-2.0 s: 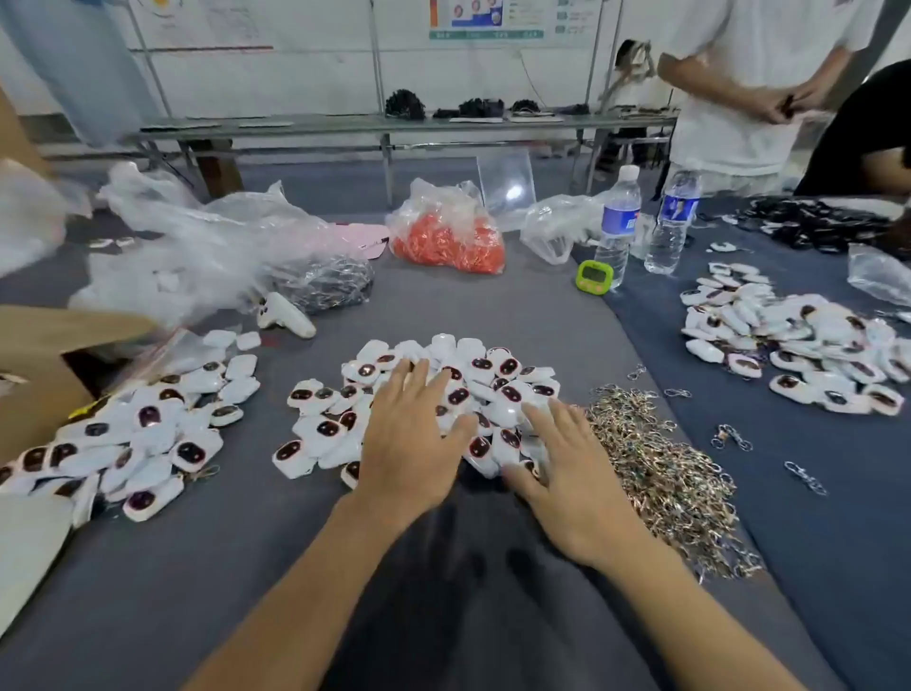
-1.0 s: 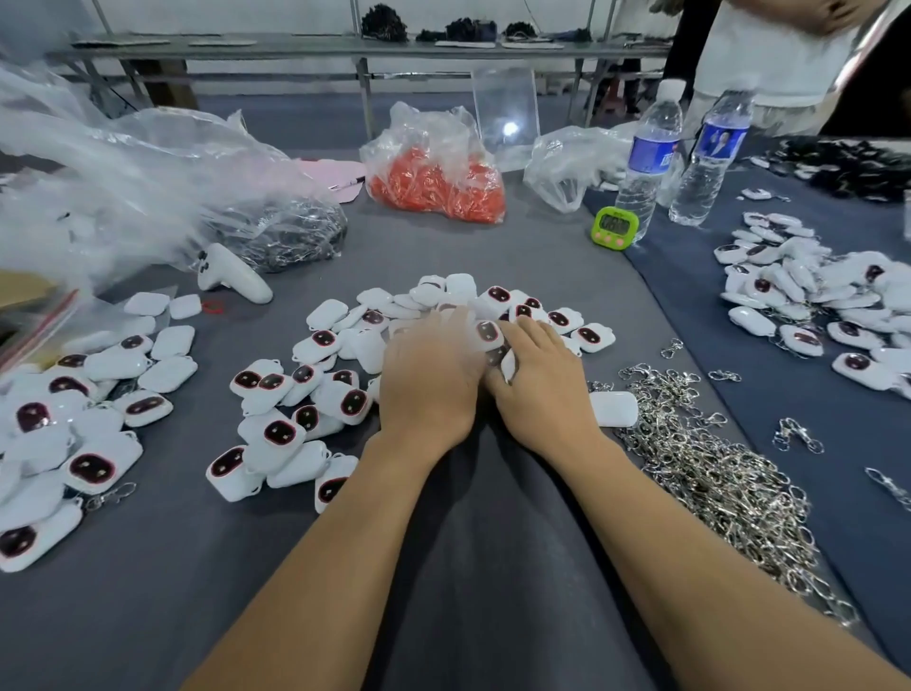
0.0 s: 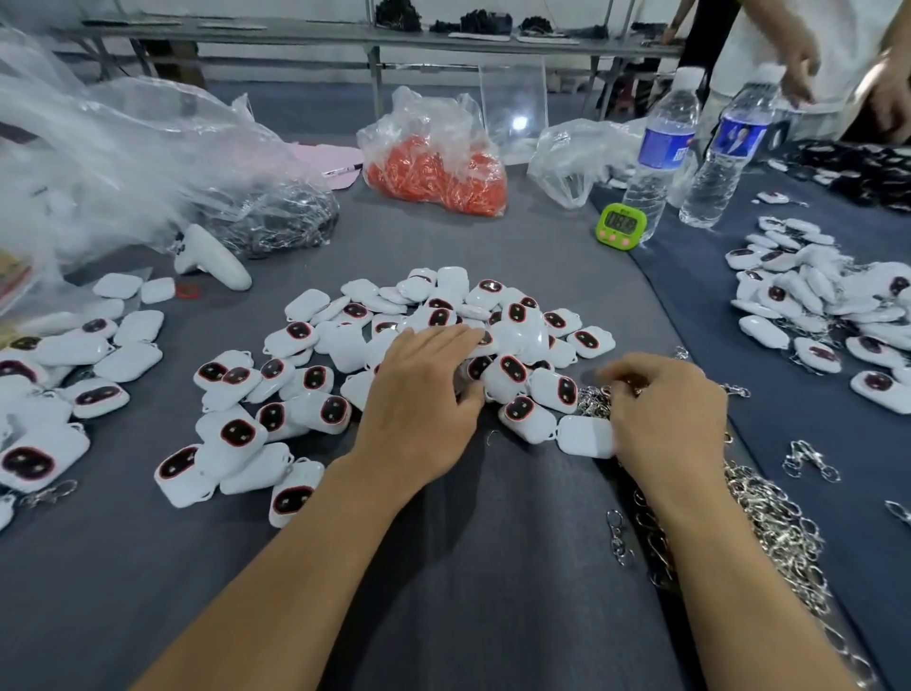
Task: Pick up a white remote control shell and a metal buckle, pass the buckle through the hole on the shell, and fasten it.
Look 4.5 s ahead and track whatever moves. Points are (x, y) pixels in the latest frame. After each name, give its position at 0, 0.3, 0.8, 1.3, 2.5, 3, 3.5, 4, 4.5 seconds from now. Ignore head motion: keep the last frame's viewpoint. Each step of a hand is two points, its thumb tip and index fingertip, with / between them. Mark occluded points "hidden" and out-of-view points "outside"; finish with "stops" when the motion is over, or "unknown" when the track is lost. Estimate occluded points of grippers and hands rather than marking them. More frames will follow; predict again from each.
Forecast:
white remote control shell: (552, 389) (543, 385) (513, 338) (466, 360) (461, 385) (462, 384) (448, 372) (454, 367) (500, 397)
metal buckle: hidden hidden hidden (582, 395) (504, 382) (504, 375) (505, 374) hidden hidden
left hand: (475, 379)/(481, 330) (504, 390)/(511, 354) (518, 367)/(510, 314) (465, 349)/(472, 347) (501, 382)/(498, 373) (503, 373)/(499, 372) (487, 362)/(494, 358) (491, 366)/(498, 360) (462, 356)/(464, 346)
right hand: (622, 384)/(593, 374) (552, 399)/(535, 381) (535, 359)/(542, 353) (578, 403)/(562, 396) (516, 410)/(504, 365) (510, 392)/(494, 376) (500, 382)/(482, 375) (456, 416)/(448, 377) (500, 407)/(517, 391)

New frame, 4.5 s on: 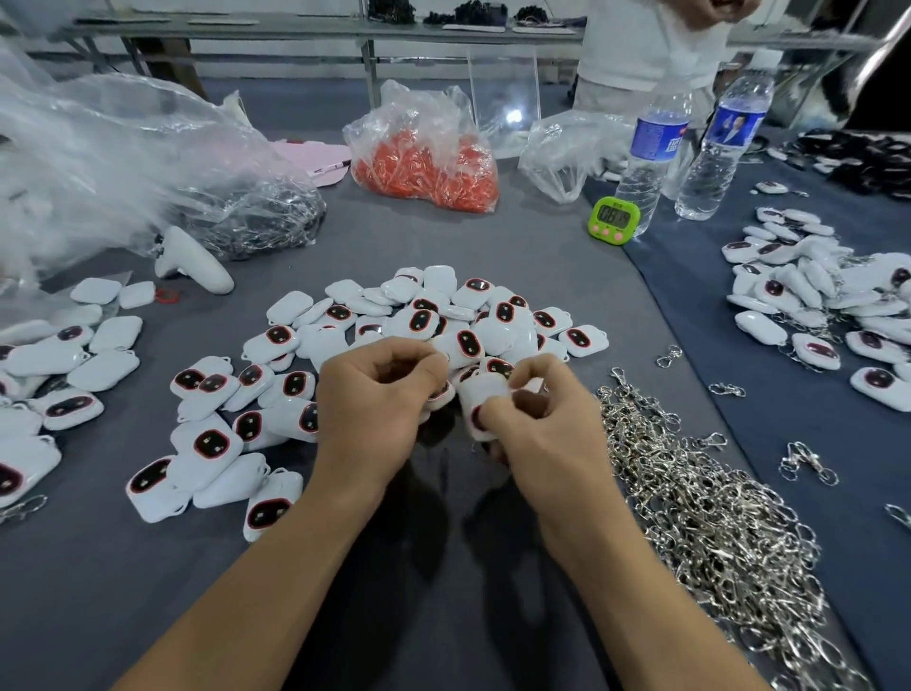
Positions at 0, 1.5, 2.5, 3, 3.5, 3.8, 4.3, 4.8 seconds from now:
white remote control shell: (484, 402) (532, 405) (526, 409) (521, 418) (520, 422) (527, 410) (532, 404) (514, 413)
metal buckle: hidden (473, 443) (474, 427) (473, 427) (470, 433) (471, 420) (467, 411) (449, 420)
left hand: (445, 359)/(445, 349) (475, 402)/(480, 398) (469, 398)/(478, 398) (467, 423)/(486, 408) (464, 429)/(483, 418) (465, 422)/(479, 410) (460, 404)/(463, 397) (454, 422)/(456, 413)
right hand: (483, 412)/(501, 396) (488, 401)/(486, 405) (478, 404)/(483, 408) (484, 416)/(479, 414) (484, 417)/(478, 420) (476, 413)/(475, 407) (480, 413)/(493, 392) (494, 431)/(482, 393)

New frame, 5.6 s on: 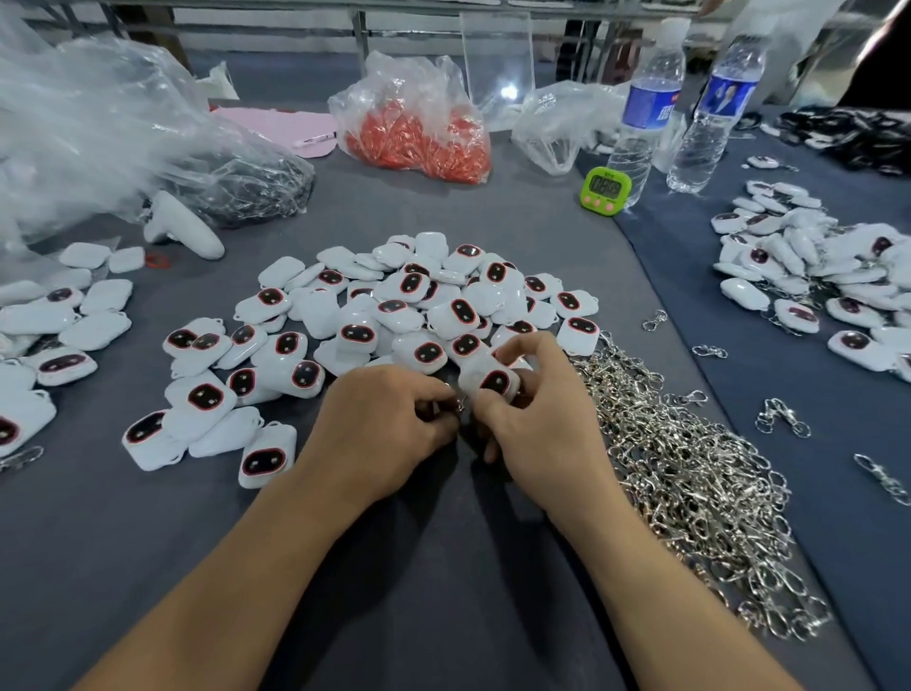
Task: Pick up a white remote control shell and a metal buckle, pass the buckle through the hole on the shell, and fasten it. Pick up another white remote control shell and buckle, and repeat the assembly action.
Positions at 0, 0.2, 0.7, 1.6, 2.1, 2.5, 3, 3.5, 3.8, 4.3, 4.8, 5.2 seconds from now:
white remote control shell: (488, 379) (483, 387) (484, 392) (499, 383) (495, 384) (497, 369) (497, 365) (495, 363) (496, 364) (498, 366) (513, 358) (674, 327)
metal buckle: (458, 406) (452, 408) (456, 408) (461, 400) (468, 397) (462, 408) (460, 376) (464, 383) (455, 406) (464, 403) (473, 387) hidden
left hand: (459, 417)/(465, 396) (455, 419)/(468, 387) (454, 412)/(465, 394) (473, 383)/(472, 363) (470, 396)/(469, 387) (471, 384)/(479, 393) (473, 376)/(489, 366) (465, 381)/(469, 382) (469, 373)/(483, 391) (474, 374)/(479, 399) (477, 388)/(482, 376) (479, 408)/(489, 392)
right hand: (480, 391)/(495, 366) (489, 388)/(480, 366) (490, 383)/(475, 372) (502, 391)/(483, 373) (498, 383)/(478, 367) (499, 370)/(482, 350) (504, 368)/(486, 347) (511, 354)/(493, 336) (501, 362)/(484, 343) (505, 366)/(484, 350) (518, 351)/(511, 331) (674, 322)/(672, 311)

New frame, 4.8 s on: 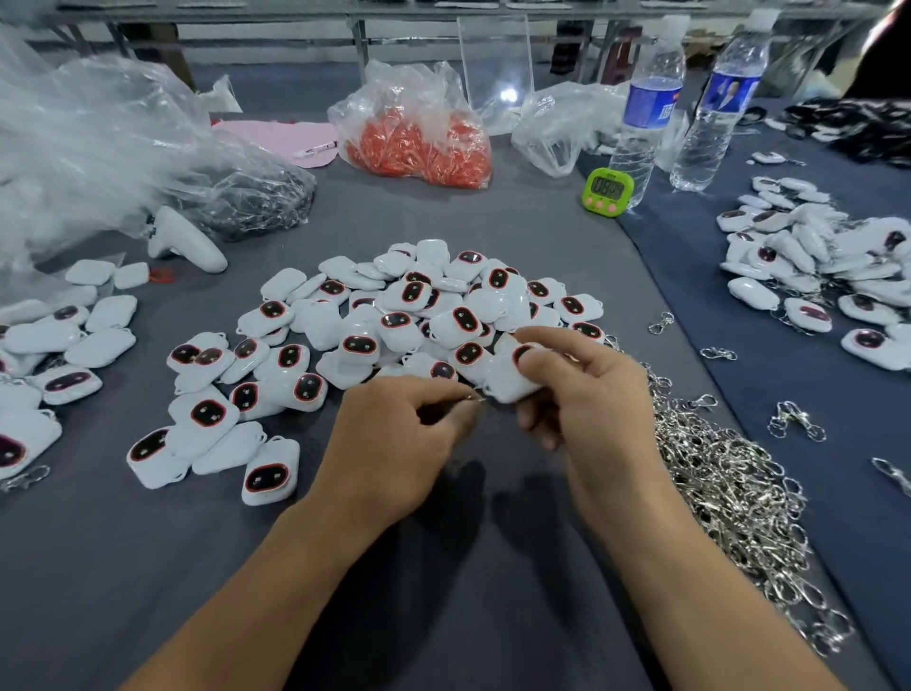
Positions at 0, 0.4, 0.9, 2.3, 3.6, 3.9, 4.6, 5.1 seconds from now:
white remote control shell: (514, 370) (679, 333) hidden (802, 342) stops
metal buckle: (475, 398) hidden hidden (760, 338) stops
white remote control shell: (431, 370) (431, 370) (431, 370) (451, 379) (427, 392) (432, 398) (400, 385) (393, 397)
metal buckle: hidden hidden hidden (503, 394) (469, 376) (483, 384) (463, 392) (460, 403)
left hand: (480, 400)/(484, 387) (482, 419)/(492, 402) (489, 425)/(497, 422) (461, 380)/(457, 355) (456, 389)/(467, 389) (485, 397)/(483, 384) (460, 375)/(453, 357) (455, 391)/(461, 380)
right hand: (521, 361)/(513, 341) (680, 327)/(678, 316) (698, 371)/(764, 282) (508, 389)/(514, 391) (485, 388)/(465, 382) (492, 379)/(485, 367) (469, 392)/(472, 393) (465, 398)/(460, 398)

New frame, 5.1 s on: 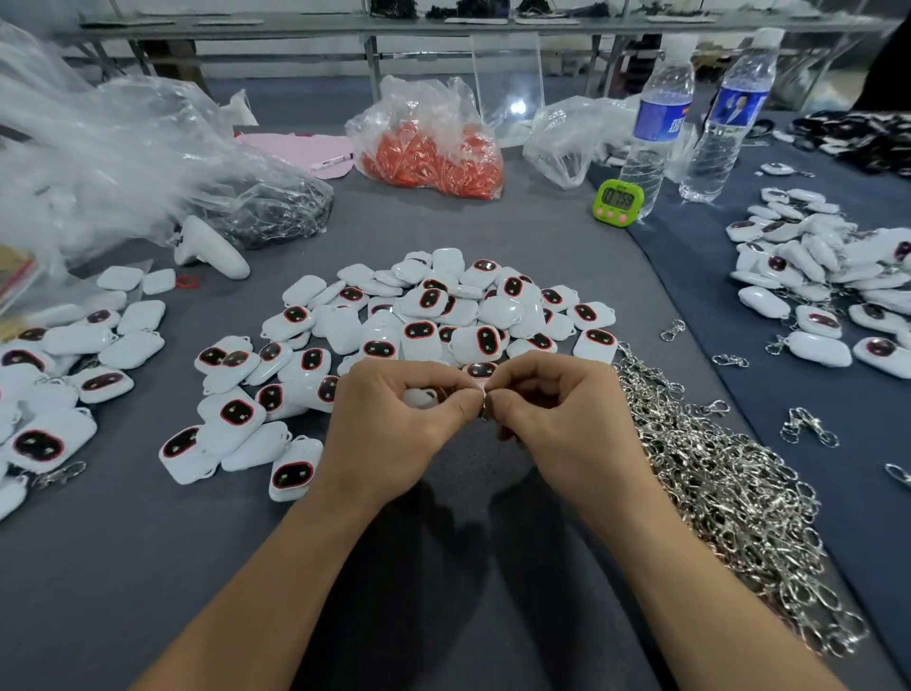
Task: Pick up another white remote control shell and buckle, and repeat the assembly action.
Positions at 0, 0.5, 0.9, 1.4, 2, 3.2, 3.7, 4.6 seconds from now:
white remote control shell: (420, 398) (427, 403) (418, 396) (416, 400) (420, 397) (501, 387) (497, 412) (504, 408)
metal buckle: (485, 403) (481, 406) (480, 396) (473, 415) (484, 399) hidden (464, 416) hidden
left hand: (481, 392)/(487, 381) (478, 417)/(486, 411) (477, 401)/(481, 388) (466, 419)/(478, 406) (477, 405)/(482, 394) (451, 414)/(446, 412) (470, 427)/(479, 417) (445, 427)/(449, 437)
right hand: (489, 399)/(486, 398) (483, 407)/(477, 398) (484, 403)/(477, 405) (479, 410)/(465, 414) (489, 393)/(485, 389) (520, 397)/(484, 359) (516, 410)/(462, 387) (507, 406)/(518, 378)

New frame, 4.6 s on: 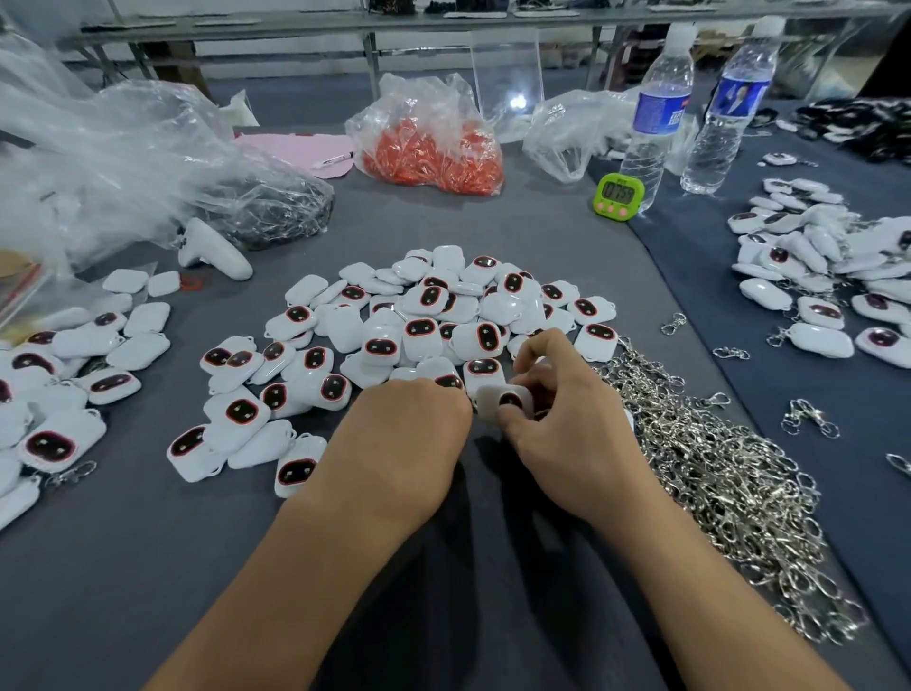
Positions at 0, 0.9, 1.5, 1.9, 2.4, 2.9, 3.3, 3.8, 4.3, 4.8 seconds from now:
white remote control shell: (504, 403) (499, 419) (496, 438) (509, 410) (514, 400) (511, 400) (509, 402) (501, 390) (524, 396) (520, 411)
metal buckle: hidden (468, 432) (474, 437) (479, 440) (471, 433) (470, 433) (477, 426) (485, 417) (493, 408) (482, 411)
left hand: (446, 423)/(450, 433) (462, 444)/(469, 438) (477, 449)/(480, 437) (477, 415)/(483, 397) (484, 407)/(489, 413) (483, 412)/(493, 410) (485, 417)/(468, 433) (485, 424)/(472, 435) (505, 422)/(490, 451) (502, 410)/(509, 387)
right hand: (506, 401)/(516, 374) (511, 419)/(510, 406) (502, 430)/(493, 422) (522, 412)/(513, 399) (521, 402)/(515, 384) (519, 398)/(511, 384) (524, 389)/(499, 379) (503, 390)/(486, 372) (542, 369)/(521, 361) (528, 405)/(518, 397)

